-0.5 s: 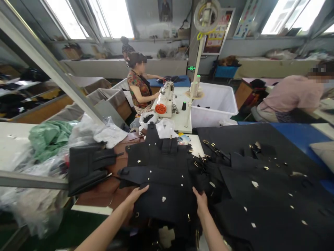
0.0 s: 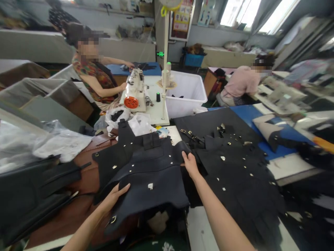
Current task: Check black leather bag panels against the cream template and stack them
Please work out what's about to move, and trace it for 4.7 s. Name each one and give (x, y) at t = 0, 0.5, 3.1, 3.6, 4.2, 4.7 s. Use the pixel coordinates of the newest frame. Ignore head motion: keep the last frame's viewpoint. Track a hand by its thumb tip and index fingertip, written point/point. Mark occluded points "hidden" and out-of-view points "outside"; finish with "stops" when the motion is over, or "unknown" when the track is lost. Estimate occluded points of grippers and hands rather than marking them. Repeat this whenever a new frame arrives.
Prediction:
black leather bag panel with studs: (144, 174) (211, 172) hidden hidden hidden hidden
black leather bag panel with pocket: hidden hidden (244, 169) (245, 181) (257, 179) (248, 188)
left hand: (133, 184)/(134, 181) (193, 186)/(190, 181) (264, 131)/(255, 126) (234, 219)/(249, 207) (235, 192)/(259, 202) (236, 224)/(246, 214)
right hand: (183, 152)/(183, 157) (274, 161)/(267, 162) outside/(280, 250) (264, 231)/(253, 232) (293, 228)/(278, 217) outside/(259, 248)

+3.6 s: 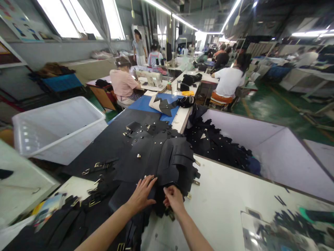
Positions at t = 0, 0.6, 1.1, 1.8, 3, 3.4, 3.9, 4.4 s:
black leather bag panel with pocket: (149, 162) (147, 156) (146, 168) (145, 162) hidden hidden hidden hidden
bunch of black leather panels with gold clasps: hidden hidden hidden hidden (152, 172) (151, 172) (150, 163) (152, 155)
left hand: (153, 202)/(157, 178) (132, 188)/(149, 175) (152, 206)/(153, 189) (154, 171)/(158, 169) (164, 186)/(173, 173) (164, 192)/(173, 173) (173, 184)/(168, 166) (160, 170)/(162, 164)
right hand: (164, 187)/(167, 192) (165, 170)/(165, 168) (176, 189)/(173, 198) (176, 188)/(181, 191) (187, 179)/(187, 177) (187, 177)/(188, 178) (178, 167)/(174, 167) (175, 165)/(173, 167)

